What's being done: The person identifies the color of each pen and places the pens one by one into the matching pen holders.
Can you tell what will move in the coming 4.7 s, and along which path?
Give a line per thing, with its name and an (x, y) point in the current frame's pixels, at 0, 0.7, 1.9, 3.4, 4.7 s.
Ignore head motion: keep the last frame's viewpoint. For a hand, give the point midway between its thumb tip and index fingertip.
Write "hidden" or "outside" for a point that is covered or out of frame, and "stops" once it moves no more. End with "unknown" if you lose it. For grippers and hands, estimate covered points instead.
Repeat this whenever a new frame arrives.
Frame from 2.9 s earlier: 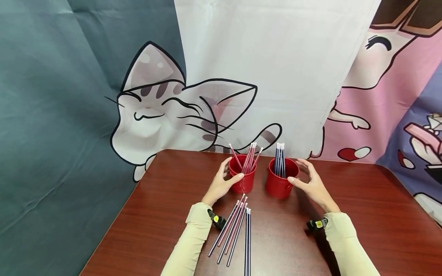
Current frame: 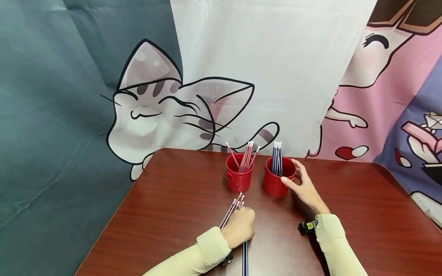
blue striped pencil: (247, 253) (243, 253) (254, 176) (273, 155) hidden
left hand: (249, 228) (250, 228) (257, 161) (273, 150) (270, 162)

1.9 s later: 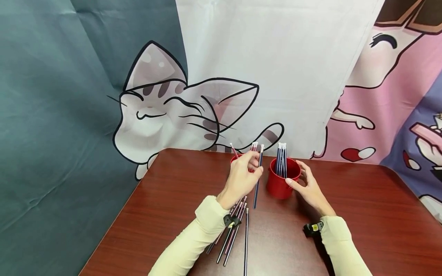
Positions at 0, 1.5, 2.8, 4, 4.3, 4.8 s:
blue striped pencil: (258, 177) (278, 156) hidden hidden hidden hidden
left hand: (261, 162) (277, 151) (275, 163) (249, 223) (247, 230) (249, 231)

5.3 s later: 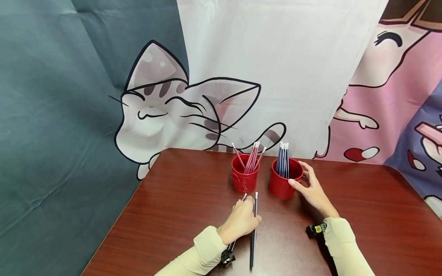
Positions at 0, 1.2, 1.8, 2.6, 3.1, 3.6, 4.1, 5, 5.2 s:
blue striped pencil: (254, 232) (276, 151) (282, 144) (278, 159) hidden hidden hidden hidden hidden
left hand: (256, 215) (276, 138) (283, 139) (277, 157) (277, 160) (271, 169) (248, 211) (243, 219) (244, 219)

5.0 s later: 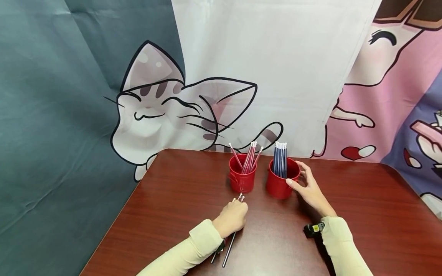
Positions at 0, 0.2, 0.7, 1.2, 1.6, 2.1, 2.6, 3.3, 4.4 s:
blue striped pencil: (233, 238) (233, 238) (241, 231) (260, 196) (275, 166) (282, 143) (280, 148) (276, 157) hidden
left hand: (241, 219) (242, 219) (247, 215) (262, 182) (276, 154) (283, 134) (281, 145) (276, 162) (238, 166)

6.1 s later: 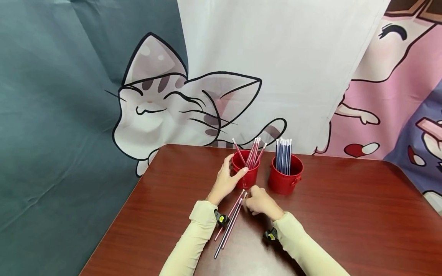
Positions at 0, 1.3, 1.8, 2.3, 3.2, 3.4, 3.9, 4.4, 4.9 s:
red striped pencil: (234, 221) (257, 227) (261, 181) (255, 141) (249, 158) (250, 159) hidden hidden hidden
right hand: (245, 205) (249, 201) (260, 160) (258, 125) (252, 154) (251, 157) (260, 160) (290, 161) (296, 164)

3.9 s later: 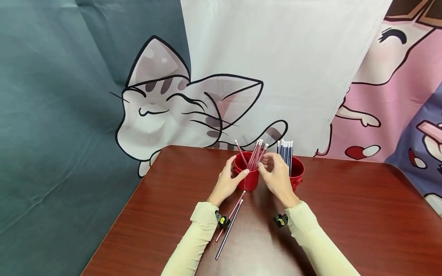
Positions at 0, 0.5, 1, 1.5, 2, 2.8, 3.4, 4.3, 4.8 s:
blue striped pencil: (229, 230) (229, 230) (229, 230) (229, 230) (229, 230) (229, 230) (232, 231) (261, 182) (272, 158)
left hand: (242, 165) (242, 165) (242, 164) (242, 164) (238, 165) (238, 218) (235, 222) (263, 173) (275, 150)
right hand: (262, 161) (292, 162) (297, 166) (297, 169) stops

